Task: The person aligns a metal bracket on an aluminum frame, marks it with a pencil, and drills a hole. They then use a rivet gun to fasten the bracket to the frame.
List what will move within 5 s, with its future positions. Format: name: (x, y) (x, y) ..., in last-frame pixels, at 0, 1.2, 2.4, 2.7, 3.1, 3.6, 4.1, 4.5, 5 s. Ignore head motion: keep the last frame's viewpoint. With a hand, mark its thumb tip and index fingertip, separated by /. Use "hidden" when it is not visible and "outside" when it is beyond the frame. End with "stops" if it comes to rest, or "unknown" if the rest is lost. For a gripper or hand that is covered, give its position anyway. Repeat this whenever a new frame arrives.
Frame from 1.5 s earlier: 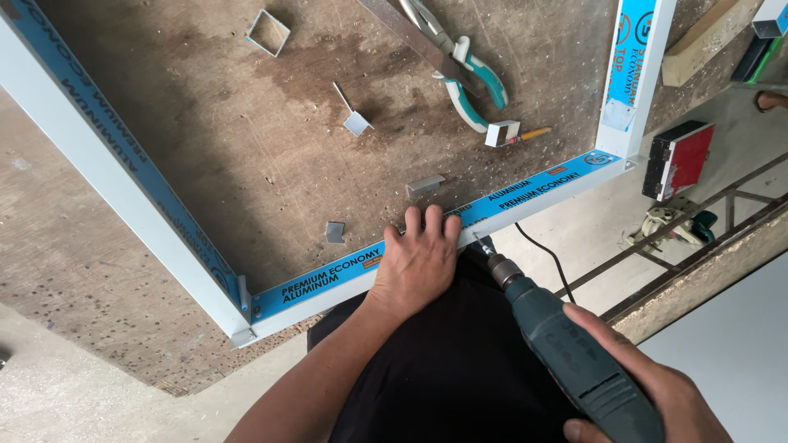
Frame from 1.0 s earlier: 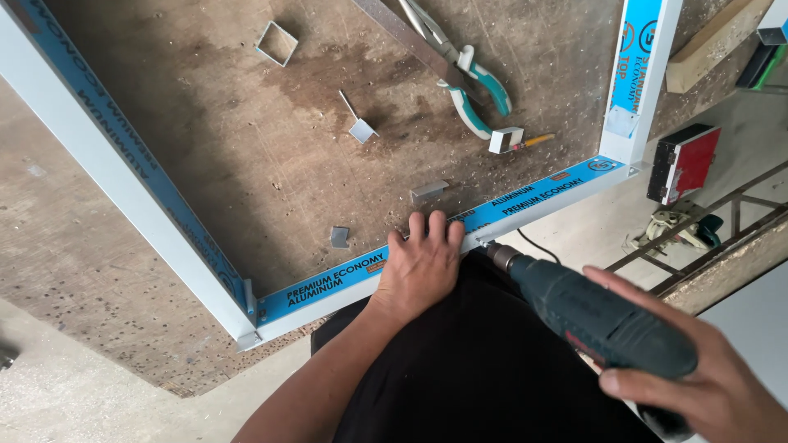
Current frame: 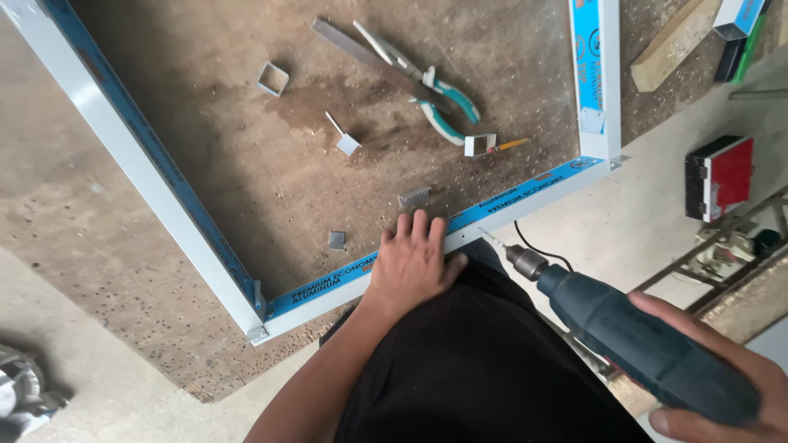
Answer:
dark teal electric drill: (628, 338) (562, 348) (540, 354) (536, 352) (538, 347) (532, 347) (548, 300) (518, 287) (765, 329)
left hand: (470, 259)/(435, 239) (443, 250)/(423, 237) (449, 258)/(420, 244) (437, 258)/(418, 245) (427, 253)/(418, 245) (422, 249)/(418, 245) (424, 250)/(419, 246) (423, 253)/(420, 245) (452, 263)/(423, 243)
right hand: (632, 385)/(616, 289) (568, 403)/(561, 295) (549, 401)/(534, 295) (554, 406)/(527, 290) (546, 398)/(523, 279) (548, 393)/(523, 286) (575, 357)/(533, 258) (559, 352)/(500, 253) (757, 376)/(771, 255)

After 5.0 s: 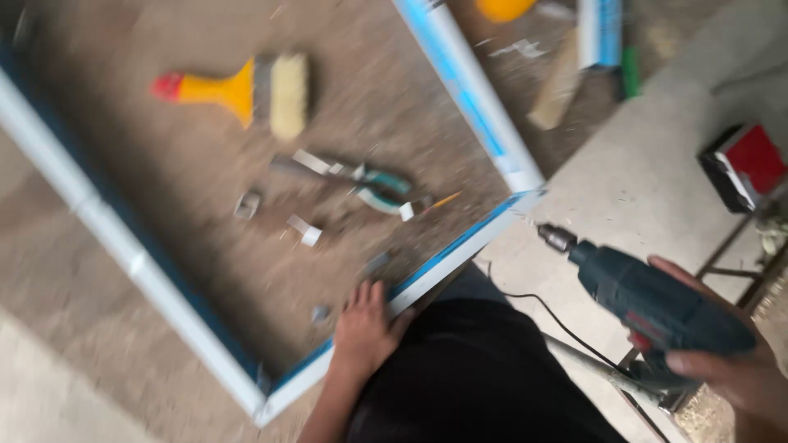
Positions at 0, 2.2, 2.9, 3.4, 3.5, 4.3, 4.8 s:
dark teal electric drill: (646, 302) outside outside outside outside hidden hidden
rivet gun with green and black handles: hidden (634, 23) (629, 43) (577, 139) (566, 158) (476, 323) (415, 375)
silver blind rivet: hidden hidden hidden hidden hidden (507, 213) (390, 362)
left hand: (409, 308)/(385, 296) (418, 254)/(402, 246) (667, 136)/(610, 69) unknown
right hand: (645, 344)/(629, 237) (625, 50)/(633, 20) (631, 116)/(628, 73) (512, 25)/(503, 20) (493, 34)/(486, 23) (516, 205)/(511, 196) (407, 344)/(399, 339)

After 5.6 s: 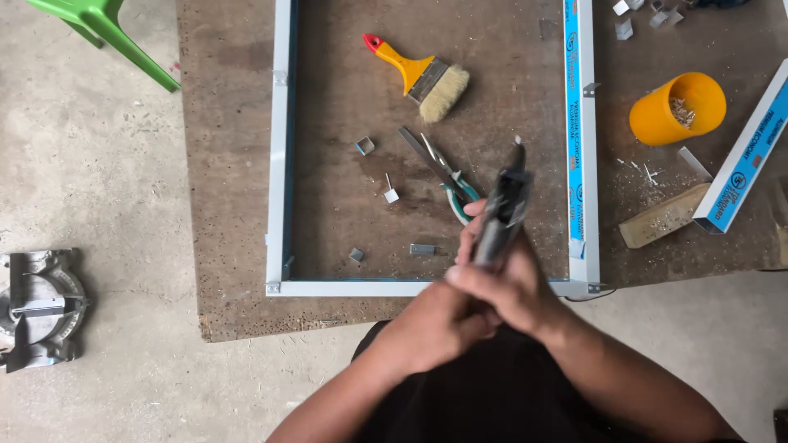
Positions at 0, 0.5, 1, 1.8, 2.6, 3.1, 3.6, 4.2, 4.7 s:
rivet gun with green and black handles: (499, 228) (661, 249) (620, 285) (550, 339) (530, 341) (520, 341) (487, 349) (477, 337) (474, 331)
small metal bracket with holes: (422, 249) (422, 249) (443, 273) (444, 267) (440, 271) (437, 272) stops
silver blind rivet: (518, 141) hidden hidden hidden (523, 267) (512, 268) (453, 280) (446, 275) hidden
left hand: (493, 324)/(492, 310) (415, 248)/(417, 226) (436, 266)/(431, 269) (435, 263)/(462, 247) (429, 271)/(458, 267) (429, 273)/(455, 268) stops
right hand: (453, 272)/(468, 217) (647, 268)/(625, 219) (605, 304)/(589, 254) (531, 366)/(535, 330) (513, 360)/(516, 331) (502, 360)/(505, 328) (480, 368)/(465, 340) (475, 361)/(466, 317) (468, 352)/(462, 315)

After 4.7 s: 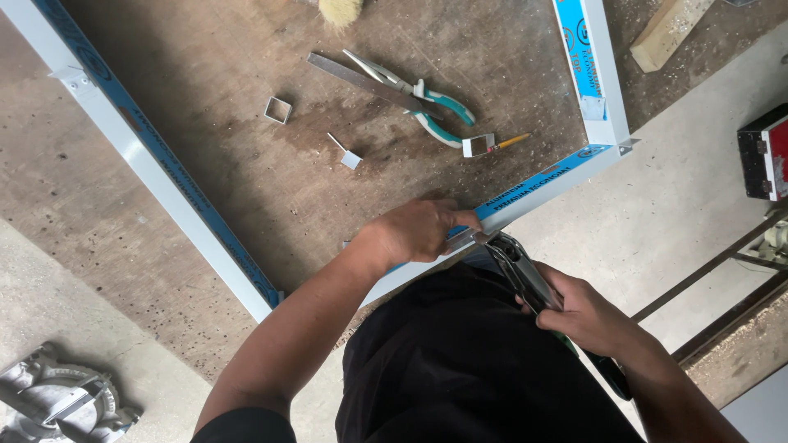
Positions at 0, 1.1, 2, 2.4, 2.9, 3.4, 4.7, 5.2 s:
rivet gun with green and black handles: (537, 287) (519, 270) (519, 264) (522, 267) (531, 273) (525, 268) (518, 270) (532, 271)
left hand: (451, 248)/(485, 228) (448, 244)/(489, 225) (446, 241)/(486, 228) (447, 240)/(488, 228) (448, 241)/(485, 227) (446, 241)/(485, 228) (446, 248)/(482, 231) (435, 248)/(475, 231)
right hand: (543, 316)/(512, 270) (508, 286)/(527, 293) (505, 276)/(531, 287) (498, 284)/(538, 291) (509, 289)/(528, 279) (532, 291)/(526, 278) (498, 286)/(531, 287) (555, 303)/(536, 295)

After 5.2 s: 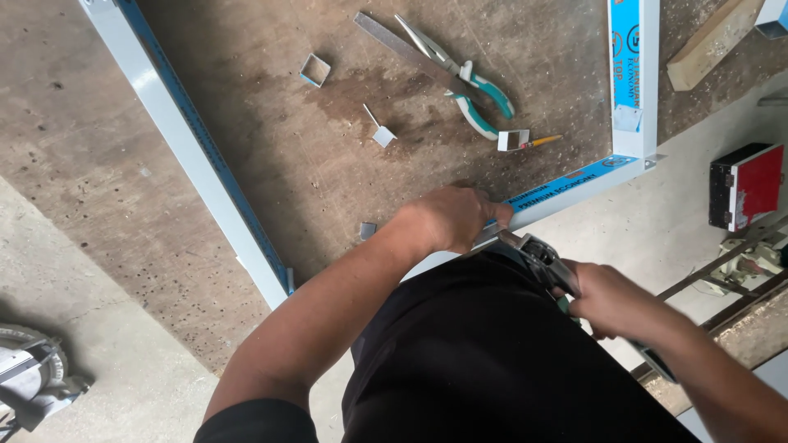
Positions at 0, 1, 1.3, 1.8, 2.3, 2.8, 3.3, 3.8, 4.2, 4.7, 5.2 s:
rivet gun with green and black handles: (557, 273) (547, 266) (550, 261) (547, 259) (545, 262) (543, 261) (540, 260) (535, 254) (636, 160) (555, 79) (571, 83)
left hand: (460, 240)/(503, 227) (467, 234)/(506, 228) (468, 234)/(513, 211) (468, 244)/(495, 222) (466, 245)/(488, 214) (466, 250)/(466, 241) (466, 248)/(466, 245) (468, 248)/(467, 249) (477, 255)/(470, 246) (487, 246)/(490, 243) (487, 246)/(491, 237)
right hand: (578, 308)/(557, 298) (525, 284)/(548, 287) (530, 278)/(551, 281) (533, 279)/(559, 285) (533, 278)/(553, 284) (529, 276)/(550, 284) (530, 273)/(551, 282) (534, 276)/(557, 281) (613, 177)/(634, 187) (567, 92)/(577, 78) (587, 99)/(606, 38)

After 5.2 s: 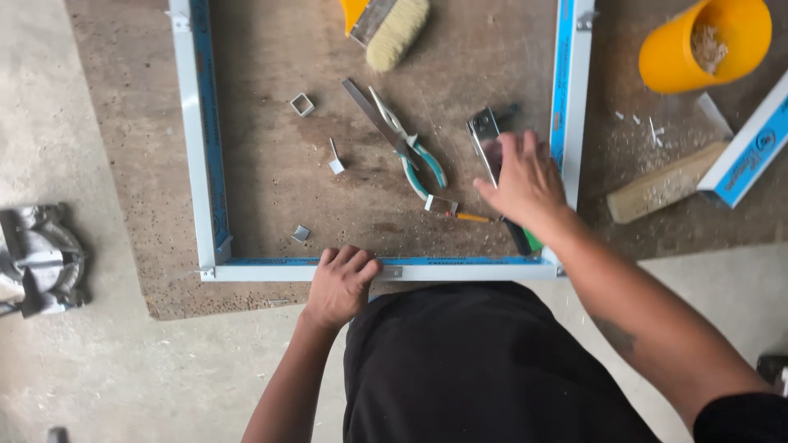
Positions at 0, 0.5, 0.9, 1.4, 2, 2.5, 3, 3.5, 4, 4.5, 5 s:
short rectangular aluminum tube piece: (441, 206) (432, 210) (396, 267) (390, 272) stops
left hand: (367, 270)/(379, 268) (308, 281)/(303, 261) (309, 273)/(305, 256) (315, 272)/(311, 254) (315, 274)/(312, 256) (378, 277)/(365, 262) (380, 277)/(364, 266) (371, 280)/(357, 259) (372, 274)/(362, 263) stops
right hand: (480, 183)/(503, 142) (420, 221)/(423, 203) (386, 281)/(382, 261) (384, 283)/(382, 263) (385, 281)/(384, 267) (386, 280)/(388, 267) (389, 281)/(389, 267) (392, 279)/(390, 263) (393, 273)/(389, 259) stops

